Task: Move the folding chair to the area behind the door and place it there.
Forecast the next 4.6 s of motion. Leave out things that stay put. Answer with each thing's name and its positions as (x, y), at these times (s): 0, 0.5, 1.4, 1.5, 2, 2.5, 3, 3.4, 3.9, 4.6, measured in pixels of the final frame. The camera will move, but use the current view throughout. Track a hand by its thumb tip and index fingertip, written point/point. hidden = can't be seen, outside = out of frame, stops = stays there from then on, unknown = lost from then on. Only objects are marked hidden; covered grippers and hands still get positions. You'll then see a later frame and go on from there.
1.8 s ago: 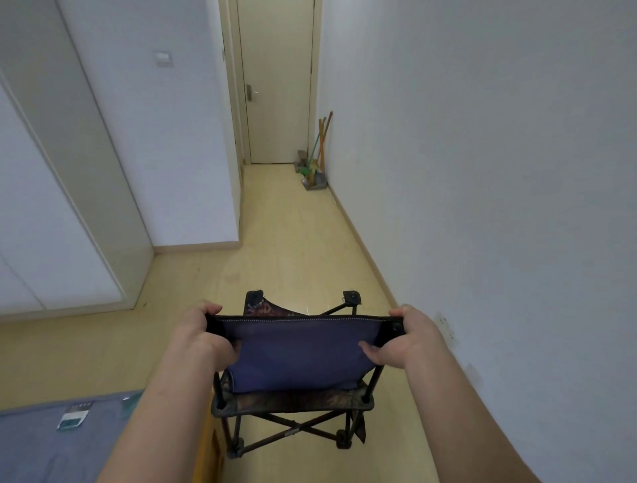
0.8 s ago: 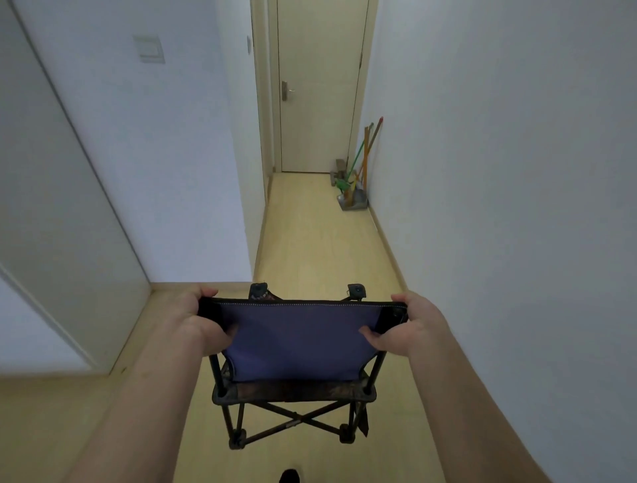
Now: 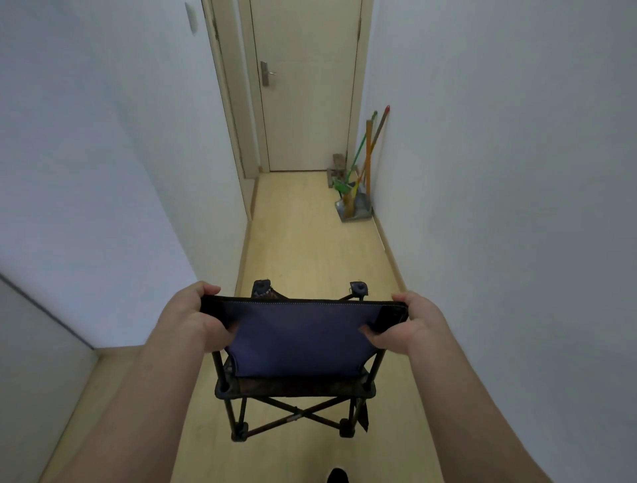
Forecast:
blue-backed floral folding chair: (299, 351) (299, 216) (303, 124) (304, 118) (292, 101) (294, 95) (295, 97) (295, 114) (298, 133) (298, 131)
left hand: (231, 288)/(225, 294) (251, 189)/(248, 195) (277, 107)/(275, 109) (277, 102)/(275, 105) (271, 92)/(270, 95) (277, 87)/(276, 89) (278, 96)/(276, 99) (279, 114)/(280, 114) (283, 134)/(283, 133) (283, 129)/(284, 134)
right hand: (382, 298)/(383, 305) (351, 188)/(352, 194) (335, 116)/(337, 123) (334, 109)/(336, 117) (318, 95)/(321, 100) (317, 92)/(318, 97) (315, 98)/(315, 102) (314, 117)/(313, 117) (316, 135)/(316, 133) (317, 132)/(316, 136)

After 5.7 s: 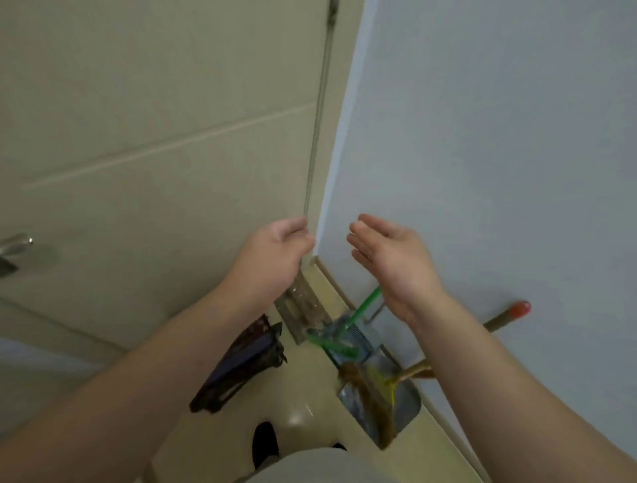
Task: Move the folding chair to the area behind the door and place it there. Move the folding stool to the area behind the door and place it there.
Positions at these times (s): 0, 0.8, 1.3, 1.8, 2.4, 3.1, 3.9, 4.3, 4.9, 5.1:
left hand: (318, 236)/(309, 218) outside unknown

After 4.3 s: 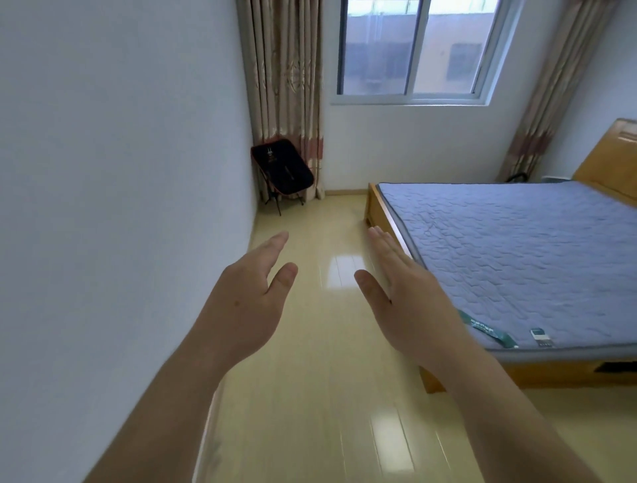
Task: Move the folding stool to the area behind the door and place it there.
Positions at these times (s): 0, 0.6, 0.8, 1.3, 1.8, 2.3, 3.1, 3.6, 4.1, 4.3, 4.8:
left hand: (290, 261)/(286, 223) (305, 155)/(306, 143) (298, 137)/(297, 127) (296, 119)/(297, 113) (312, 112)/(313, 108) (312, 105)/(311, 102) (311, 101)/(308, 100) (298, 106)/(295, 107) (287, 116)/(286, 119) (288, 124)/(287, 125) (291, 131)/(289, 133)
right hand: (359, 267)/(372, 217) (338, 154)/(347, 140) (327, 135)/(334, 124) (315, 121)/(320, 112) (328, 111)/(332, 104) (326, 101)/(327, 95) (322, 96)/(319, 92) (306, 101)/(301, 100) (291, 116)/(288, 116) (289, 124)/(287, 126) (287, 138)/(284, 138)

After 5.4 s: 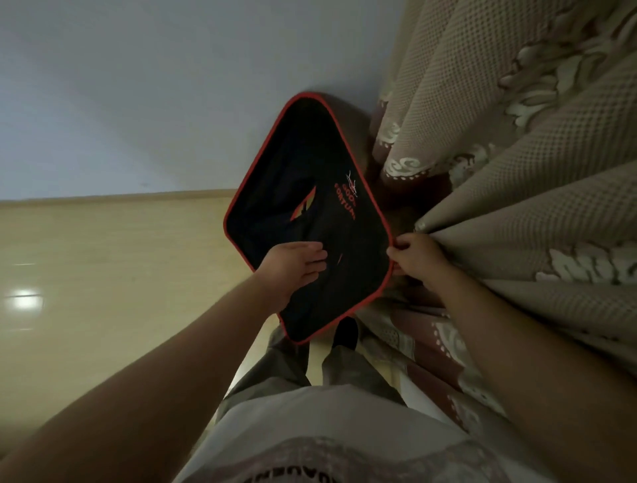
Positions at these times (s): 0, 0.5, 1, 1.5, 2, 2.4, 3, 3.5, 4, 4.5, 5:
black camping chair with red trim: (309, 219) (281, 229) (250, 223) (233, 216) (211, 232) (213, 236) (87, 256) outside outside outside outside
left hand: (313, 251)/(322, 250) (291, 300)/(295, 305) (209, 323)/(211, 318) (130, 297)/(133, 287) (107, 257)/(93, 269) (123, 275)/(91, 279) outside outside outside outside outside
right hand: (387, 249)/(385, 247) (315, 281)/(315, 271) (231, 281)/(246, 256) (196, 238)/(214, 232) (255, 194)/(257, 198) (247, 187)/(249, 185) (52, 172)/(31, 163) outside outside outside outside

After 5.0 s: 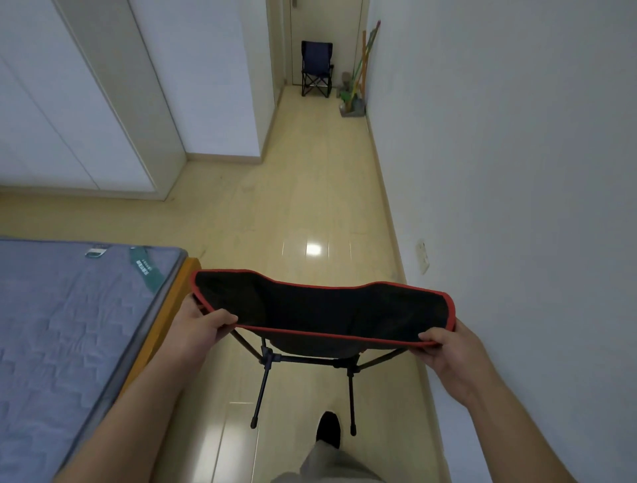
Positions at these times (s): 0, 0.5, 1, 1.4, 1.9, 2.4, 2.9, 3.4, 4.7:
black camping chair with red trim: (317, 317) (301, 173) (283, 108) (295, 78) (297, 47) (305, 30) (314, 16) (310, 9) (318, 15)
left hand: (234, 314)/(224, 292) (246, 192)/(234, 184) (247, 127)/(241, 123) (263, 95)/(257, 92) (271, 65)/(267, 63) (282, 47)/(279, 46) (293, 32)/(292, 29) (292, 23)/(291, 21) (301, 23)/(300, 24)
right hand: (419, 335)/(419, 315) (376, 200)/(377, 191) (342, 142)/(347, 137) (341, 108)/(346, 106) (336, 71)/(339, 70) (337, 52)/(340, 52) (341, 37)/(343, 37) (335, 26)/(336, 26) (338, 28)/(339, 29)

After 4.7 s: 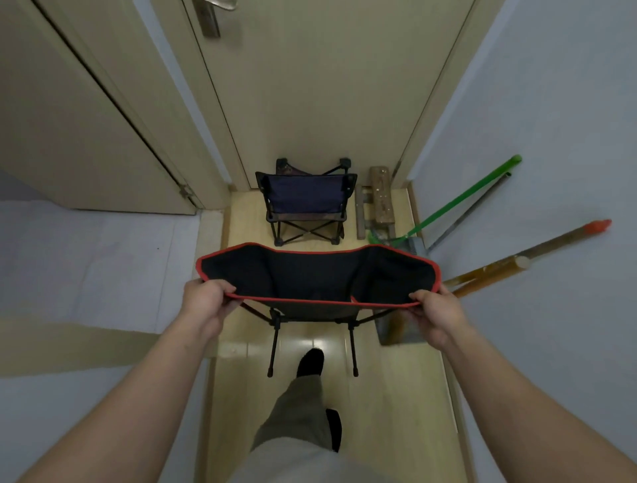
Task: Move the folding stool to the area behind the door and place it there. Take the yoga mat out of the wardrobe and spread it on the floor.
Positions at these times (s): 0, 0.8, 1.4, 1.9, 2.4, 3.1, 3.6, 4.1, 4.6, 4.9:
black camping chair with red trim: (316, 281) (317, 279) (314, 321) (310, 294) (314, 285) (395, 339) (395, 339) hidden hidden hidden
left hand: (233, 291)/(228, 277) (248, 328)/(246, 316) (237, 393)/(241, 390) (240, 343)/(244, 343) (250, 329)/(250, 330) (513, 132)/(511, 155) outside unknown
right hand: (412, 296)/(416, 278) (402, 326)/(400, 319) (396, 388)/(389, 383) (387, 348)/(383, 345) (380, 334)/(380, 341) outside unknown

